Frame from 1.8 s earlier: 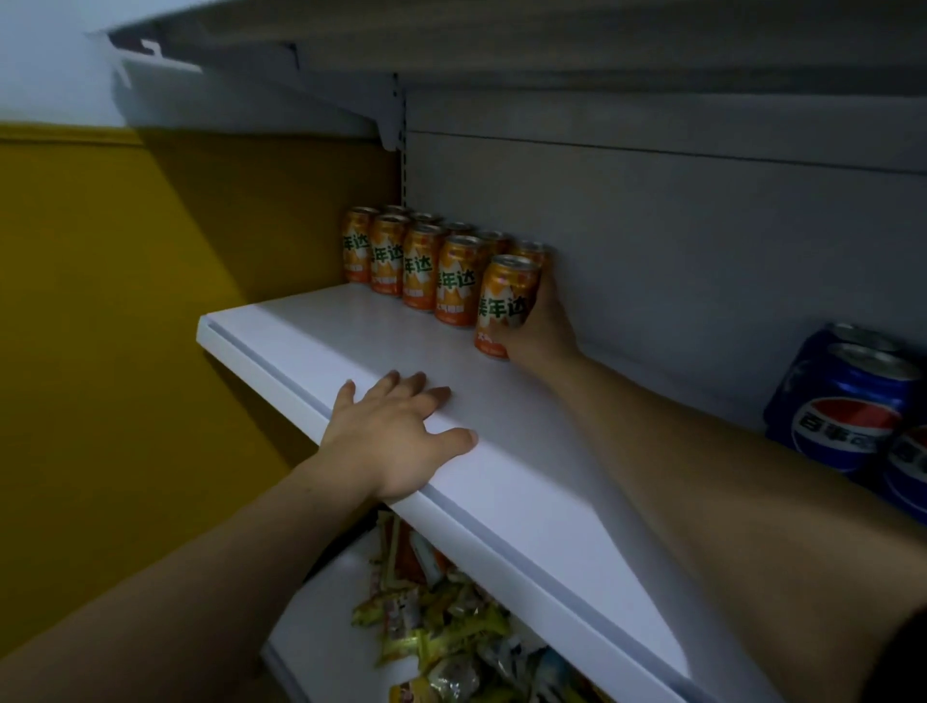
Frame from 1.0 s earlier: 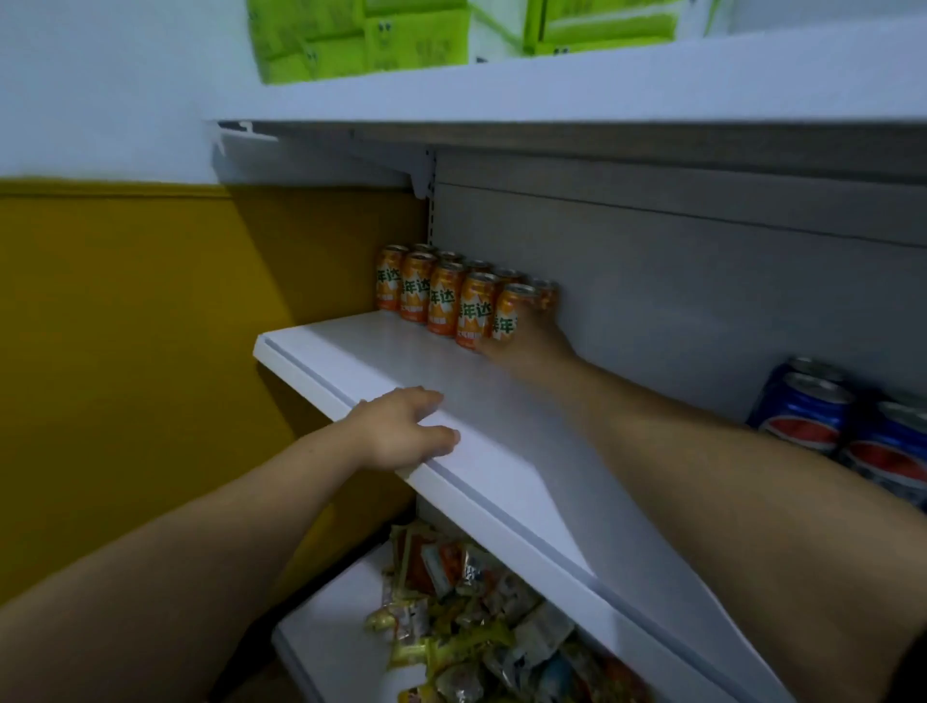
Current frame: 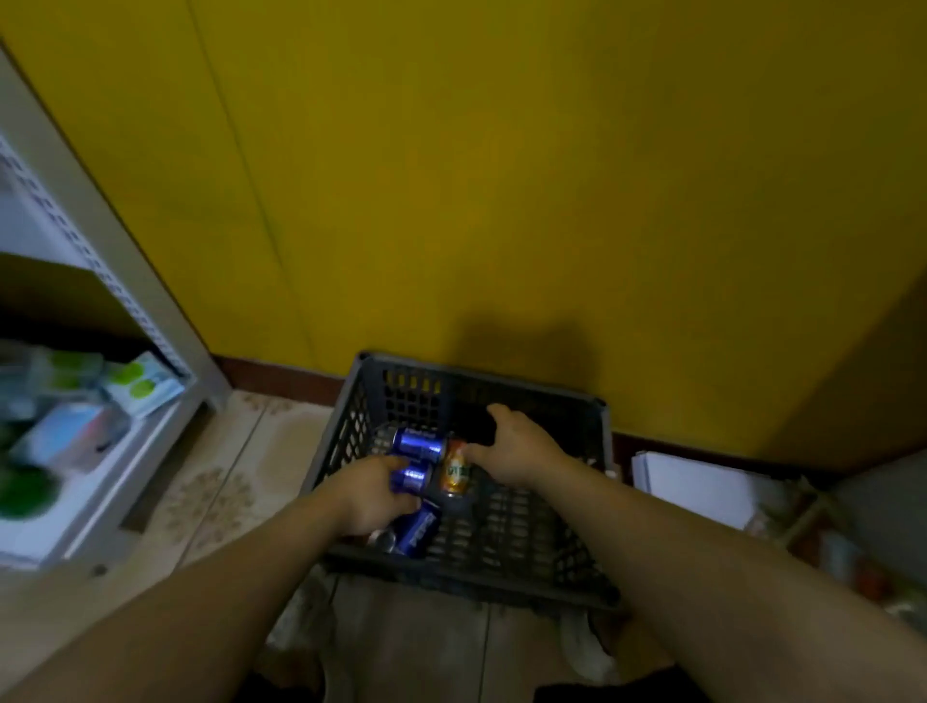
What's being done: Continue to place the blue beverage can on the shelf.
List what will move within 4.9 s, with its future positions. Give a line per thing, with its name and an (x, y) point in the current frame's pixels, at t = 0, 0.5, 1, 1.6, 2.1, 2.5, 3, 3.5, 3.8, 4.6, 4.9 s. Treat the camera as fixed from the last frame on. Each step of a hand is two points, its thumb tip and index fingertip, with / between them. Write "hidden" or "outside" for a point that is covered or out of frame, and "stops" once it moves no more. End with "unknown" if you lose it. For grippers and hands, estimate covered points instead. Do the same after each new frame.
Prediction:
blue Pepsi can: (416, 530) (416, 530) (422, 513) (540, 403) hidden hidden hidden hidden hidden hidden hidden
left hand: (418, 502)/(417, 483) (401, 520)/(400, 512) (398, 522)/(397, 507) (539, 459)/(523, 409) outside unknown
right hand: (458, 442)/(492, 401) (419, 501)/(439, 484) (419, 504)/(437, 493) (534, 382)/(572, 369) outside unknown

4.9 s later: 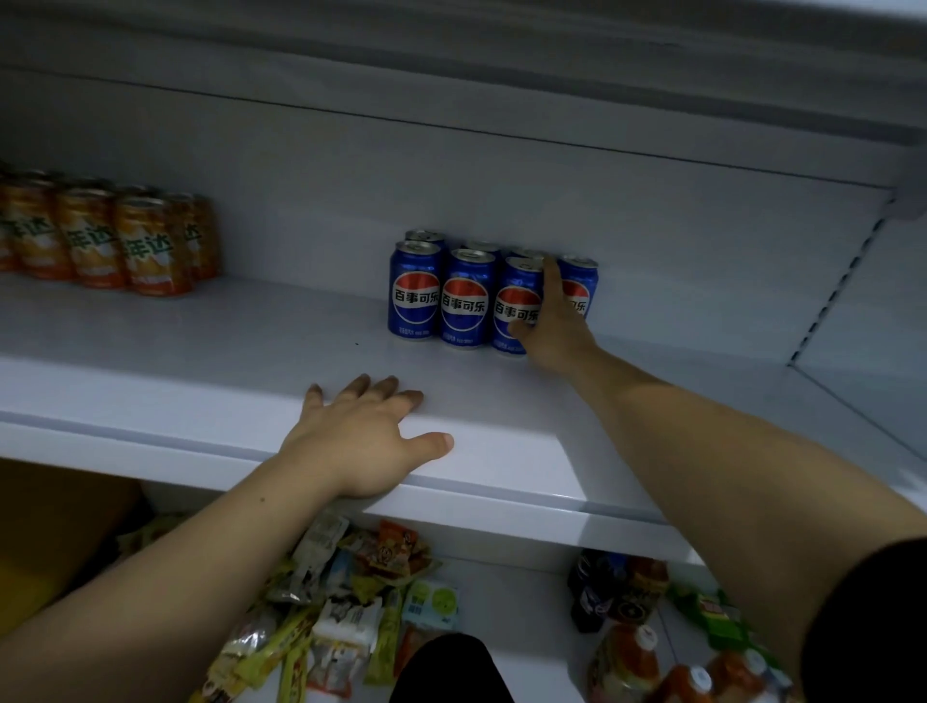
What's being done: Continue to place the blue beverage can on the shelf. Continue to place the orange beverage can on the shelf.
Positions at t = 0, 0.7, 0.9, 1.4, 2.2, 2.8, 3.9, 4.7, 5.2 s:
orange Mirinda can: outside outside outside outside outside outside outside (220, 334) (221, 320)
left hand: (450, 428)/(426, 382) (261, 435)/(235, 367) outside unknown
right hand: (510, 324)/(549, 256) (328, 298)/(361, 225) (82, 353)/(133, 257) outside outside outside outside (170, 351)/(231, 236) (184, 337)/(241, 242)

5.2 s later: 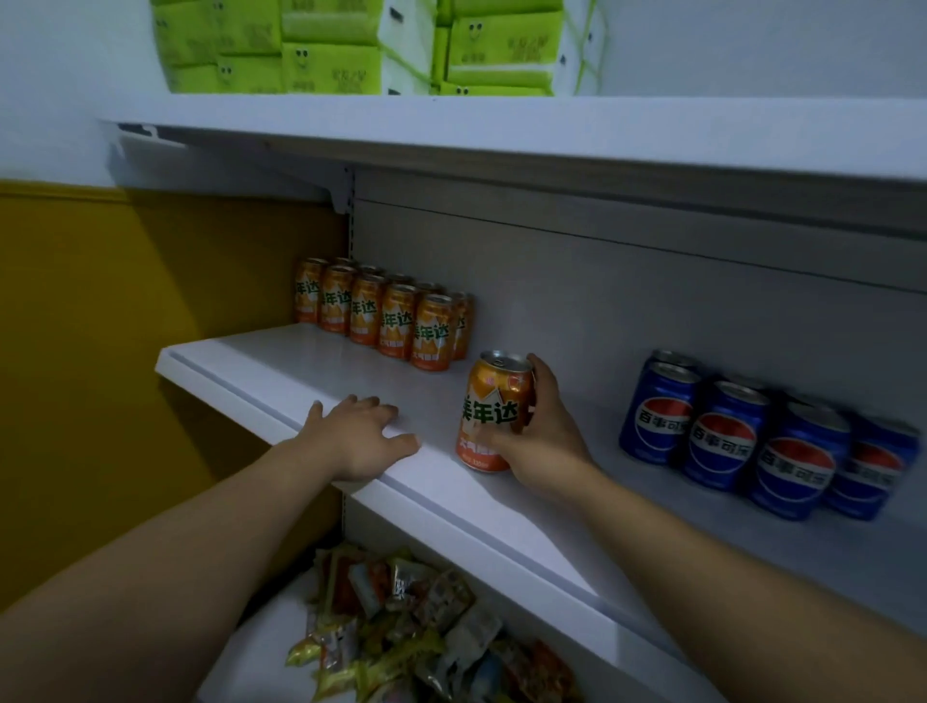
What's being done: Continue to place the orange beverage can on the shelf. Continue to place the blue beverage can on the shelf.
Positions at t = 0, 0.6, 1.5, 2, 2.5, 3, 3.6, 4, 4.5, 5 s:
orange Mirinda can: (494, 412) (477, 351) (488, 334) stops
left hand: (420, 433)/(398, 402) (424, 432)/(407, 398) (422, 430)/(407, 398) (404, 439)/(388, 399) (28, 647)/outside outside outside outside outside outside
right hand: (470, 423)/(523, 348) (455, 360)/(498, 318) (472, 344)/(508, 326) (450, 369)/(467, 342) (109, 462)/(175, 385) outside outside outside outside outside

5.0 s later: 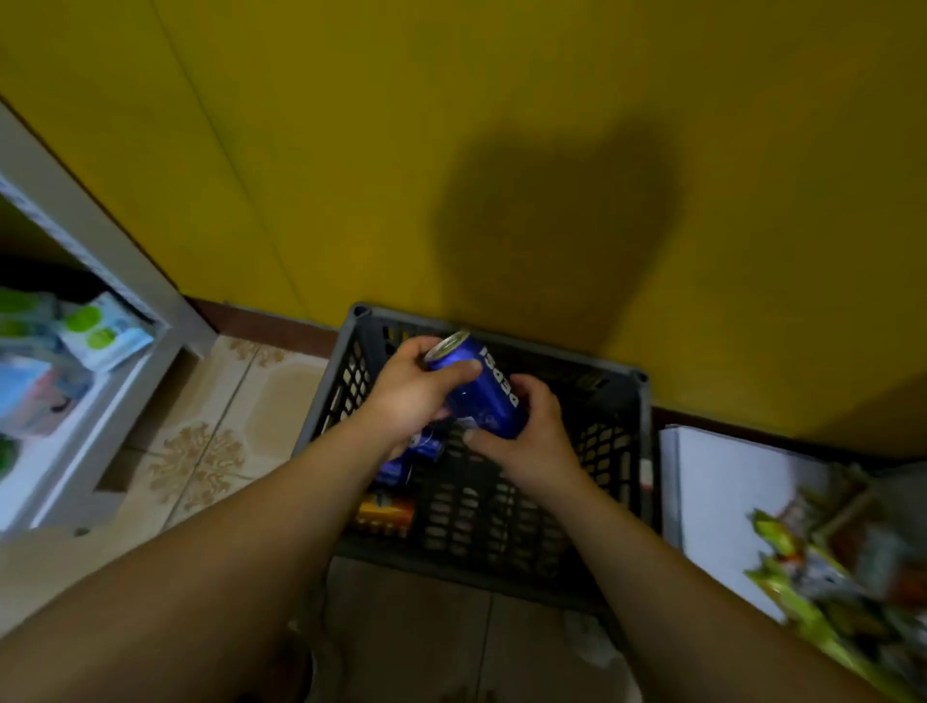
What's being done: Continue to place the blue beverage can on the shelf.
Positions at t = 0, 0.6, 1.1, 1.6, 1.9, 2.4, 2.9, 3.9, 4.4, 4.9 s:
blue Pepsi can: (477, 384) outside hidden hidden hidden hidden hidden hidden hidden hidden
left hand: (477, 364)/(455, 350) outside unknown
right hand: (462, 431)/(498, 382) outside unknown

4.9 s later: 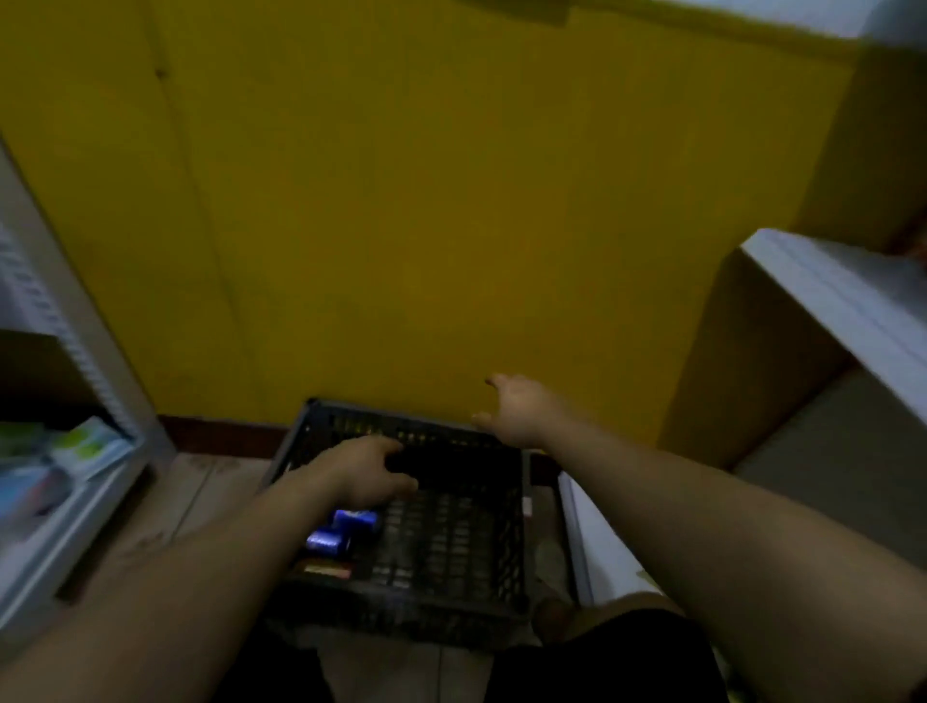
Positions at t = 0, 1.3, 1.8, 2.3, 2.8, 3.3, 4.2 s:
blue Pepsi can: (356, 519) (352, 499) (398, 412) (710, 383) outside hidden outside
left hand: (420, 480)/(400, 442) (346, 498)/(334, 497) (391, 399)/(382, 380) (686, 347)/(688, 309) outside outside outside
right hand: (468, 413)/(491, 373) (354, 522)/(366, 507) (384, 462)/(413, 422) (619, 439)/(693, 385) outside unknown

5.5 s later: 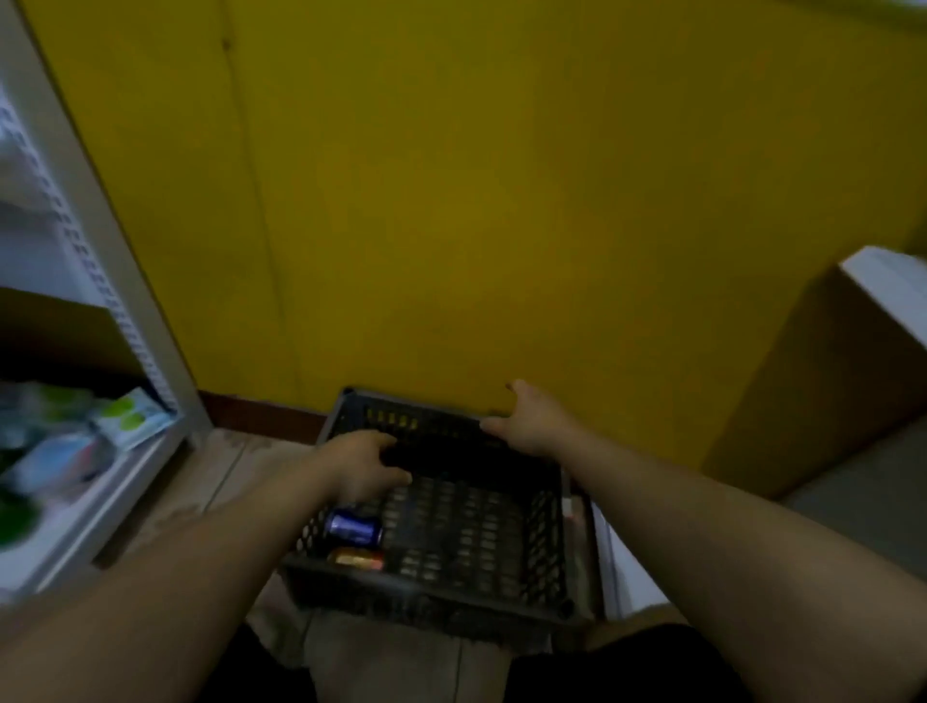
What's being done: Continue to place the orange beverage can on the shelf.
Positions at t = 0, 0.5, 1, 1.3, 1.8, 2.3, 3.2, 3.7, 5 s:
orange Mirinda can: (356, 558) (356, 558) (357, 560) (374, 544) (439, 437) (719, 411) outside outside outside
left hand: (414, 470)/(395, 434) (367, 524)/(366, 509) (354, 561)/(356, 551) (369, 538)/(362, 536) (441, 424)/(425, 410) (680, 379)/(672, 350) outside outside outside
right hand: (478, 418)/(512, 379) (391, 494)/(405, 480) (360, 587)/(368, 557) (377, 567)/(391, 541) (425, 476)/(454, 439) (692, 415)/(769, 338) outside outside outside

